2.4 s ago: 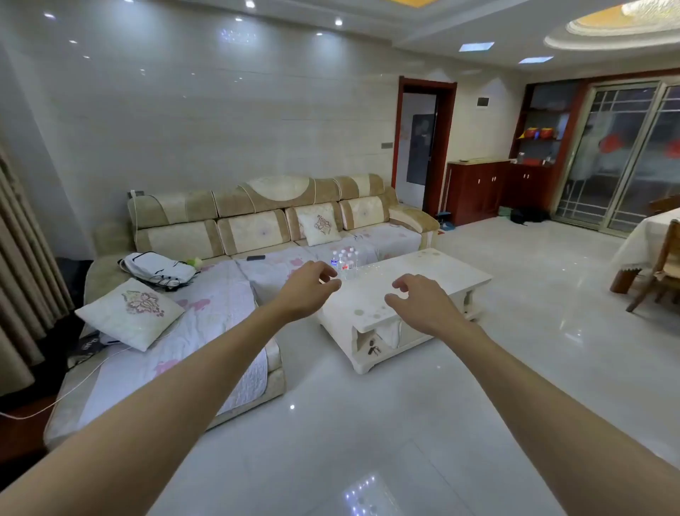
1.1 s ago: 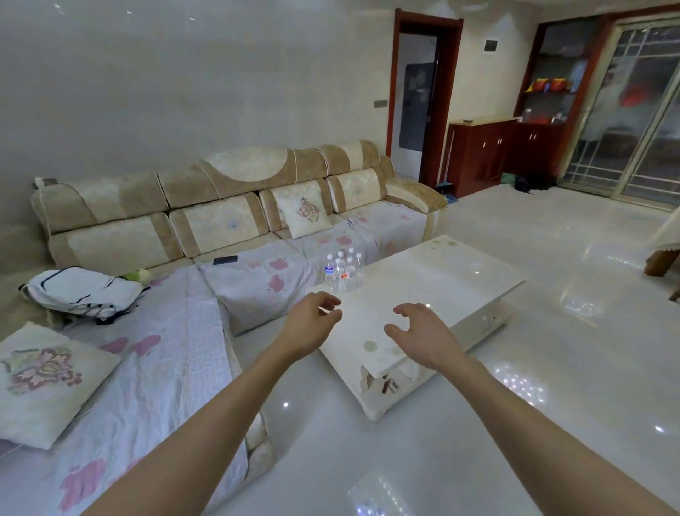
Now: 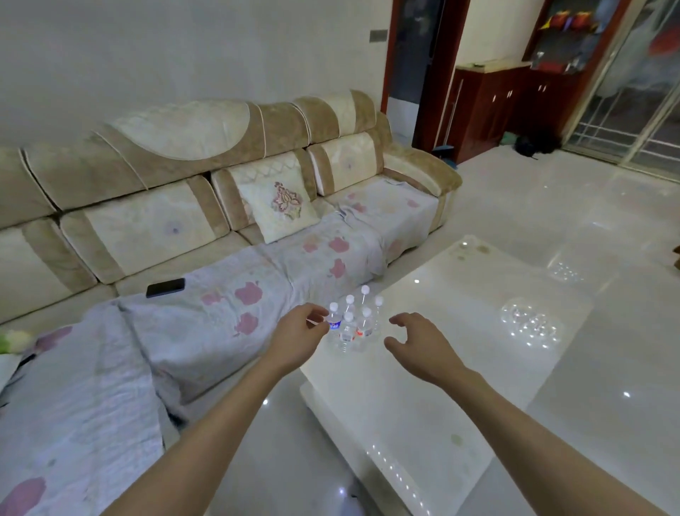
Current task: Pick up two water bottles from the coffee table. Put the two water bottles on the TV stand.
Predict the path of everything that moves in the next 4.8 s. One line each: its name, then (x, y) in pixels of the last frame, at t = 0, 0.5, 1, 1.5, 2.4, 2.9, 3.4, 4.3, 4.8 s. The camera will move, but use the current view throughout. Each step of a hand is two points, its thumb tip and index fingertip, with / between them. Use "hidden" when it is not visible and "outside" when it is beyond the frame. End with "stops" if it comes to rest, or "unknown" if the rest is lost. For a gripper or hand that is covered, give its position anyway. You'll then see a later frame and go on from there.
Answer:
water bottle with blue label: (335, 325) (335, 325) (335, 325) (332, 327) (407, 337) (618, 469) outside outside outside
water bottle with red and white label: (348, 334) (348, 334) (348, 334) (345, 337) (434, 373) outside outside outside outside
left hand: (324, 323)/(327, 313) (324, 279)/(327, 278) (333, 291)/(334, 286) (329, 314)/(334, 310) (408, 326)/(418, 324) (658, 464)/(675, 464) outside outside outside
right hand: (387, 338)/(391, 319) (361, 293)/(366, 289) (341, 303)/(348, 299) (345, 326)/(347, 321) (441, 361)/(445, 353) outside outside outside outside

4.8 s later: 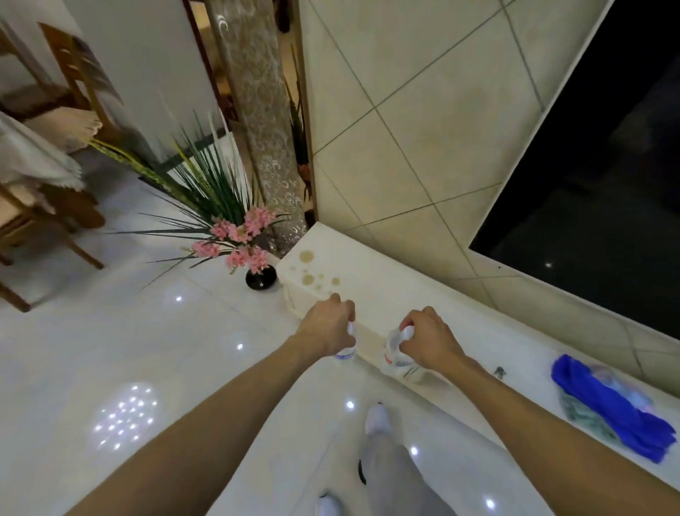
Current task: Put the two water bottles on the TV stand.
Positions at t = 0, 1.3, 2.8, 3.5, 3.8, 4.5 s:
water bottle with blue label: (344, 344) (349, 237) stops
water bottle with red and white label: (402, 354) (363, 247) (356, 244) stops
left hand: (350, 336)/(351, 315) (351, 217)/(350, 218) (468, 272)/(474, 276) outside unknown
right hand: (405, 341)/(405, 330) (357, 229)/(362, 232) (481, 288)/(492, 291) outside unknown

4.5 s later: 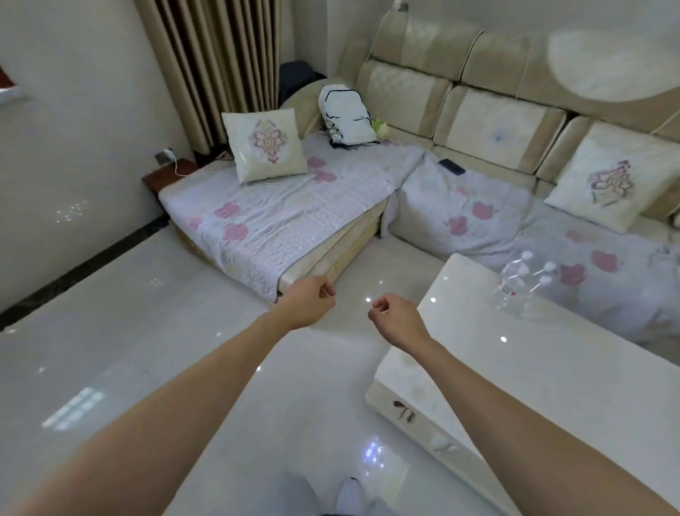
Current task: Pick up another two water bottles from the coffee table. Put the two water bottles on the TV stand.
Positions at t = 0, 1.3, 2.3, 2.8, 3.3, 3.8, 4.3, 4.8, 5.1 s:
water bottle with red and white label: (511, 280) (511, 280) (499, 276) (488, 272) (434, 297) (381, 378) outside outside hidden
water bottle with red and white label: (511, 291) (511, 291) (501, 281) (479, 271) (410, 287) (313, 350) outside outside hidden
left hand: (331, 299)/(332, 296) (507, 188)/(508, 194) (510, 245)/(519, 250) (503, 231)/(509, 237) (440, 246)/(451, 254) (377, 315)/(382, 334) outside outside unknown
right hand: (372, 313)/(373, 310) (510, 223)/(517, 234) (508, 259)/(515, 266) (493, 246)/(496, 256) (413, 255)/(417, 267) (311, 317)/(306, 335) outside outside unknown

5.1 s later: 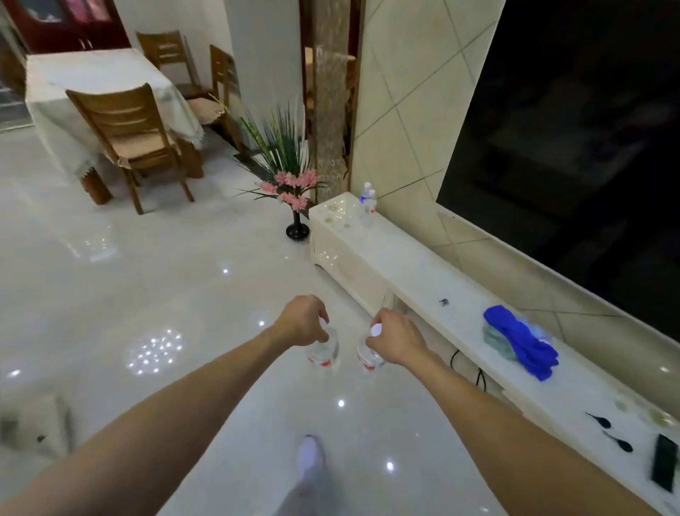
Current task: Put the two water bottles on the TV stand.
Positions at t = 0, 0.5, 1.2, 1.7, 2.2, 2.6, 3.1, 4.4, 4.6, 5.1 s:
water bottle with red and white label: (322, 347) (334, 229) (346, 175) (350, 182) (356, 189) (357, 190) hidden hidden hidden hidden
water bottle with red and white label: (371, 351) (366, 233) (363, 179) (358, 187) (361, 192) (360, 191) (359, 178) hidden hidden hidden
left hand: (330, 335)/(325, 321) (340, 221)/(338, 215) (347, 173)/(346, 171) (349, 184)/(351, 182) (354, 191)/(356, 190) (355, 191)/(359, 190) (358, 174)/(361, 177) (370, 385)/(369, 395) outside unknown
right hand: (369, 339)/(374, 329) (364, 225)/(373, 222) (362, 178)/(369, 182) (355, 190)/(362, 194) (359, 192)/(364, 198) (357, 192)/(364, 198) (365, 179)/(370, 186) (325, 420)/(327, 449) outside unknown

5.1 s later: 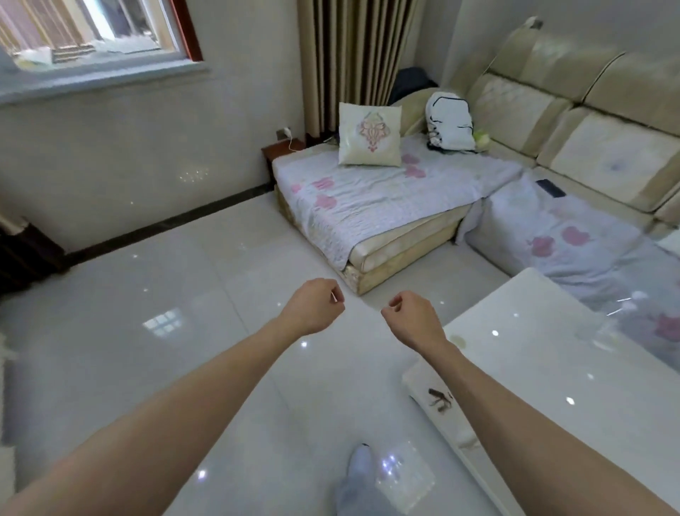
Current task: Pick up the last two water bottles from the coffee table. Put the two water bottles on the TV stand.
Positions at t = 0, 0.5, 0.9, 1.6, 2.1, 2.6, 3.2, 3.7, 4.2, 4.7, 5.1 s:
clear unlabeled water bottle: (620, 312) (620, 312) (620, 312) (620, 312) (620, 312) (612, 305) (613, 271) (581, 256) (490, 302) (374, 442) outside
clear unlabeled water bottle: (612, 326) (612, 326) (612, 326) (612, 326) (612, 326) (600, 316) (591, 281) (548, 262) (446, 302) (321, 426) outside
left hand: (338, 303)/(339, 302) (398, 178)/(398, 181) (461, 136)/(460, 141) (633, 178)/(632, 184) (649, 268)/(670, 287) (632, 281)/(632, 290) (635, 243)/(641, 254) (604, 222)/(605, 233) (509, 267)/(509, 280) (388, 418)/(380, 438) outside
right hand: (386, 308)/(391, 307) (437, 194)/(438, 201) (485, 157)/(488, 163) (634, 203)/(634, 212) (632, 279)/(646, 296) (615, 295)/(623, 304) (610, 256)/(616, 266) (574, 226)/(580, 238) (471, 267)/(469, 281) (336, 403)/(326, 425) outside

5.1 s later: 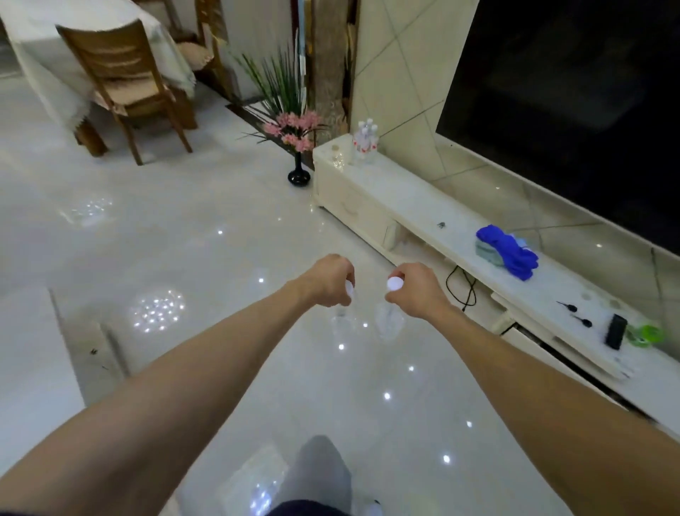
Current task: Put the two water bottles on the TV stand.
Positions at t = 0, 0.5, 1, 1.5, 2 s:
clear unlabeled water bottle: (344, 313) (337, 193) (338, 136) (339, 119) (342, 129)
clear unlabeled water bottle: (390, 313) (373, 201) (354, 142) (348, 128) (350, 132)
left hand: (346, 297)/(349, 287) (342, 170)/(342, 167) (341, 116)/(342, 113) (340, 103)/(342, 101) (341, 117)/(343, 117)
right hand: (388, 297)/(390, 287) (374, 176)/(379, 176) (355, 126)/(361, 124) (345, 109)/(351, 112) (346, 118)/(353, 121)

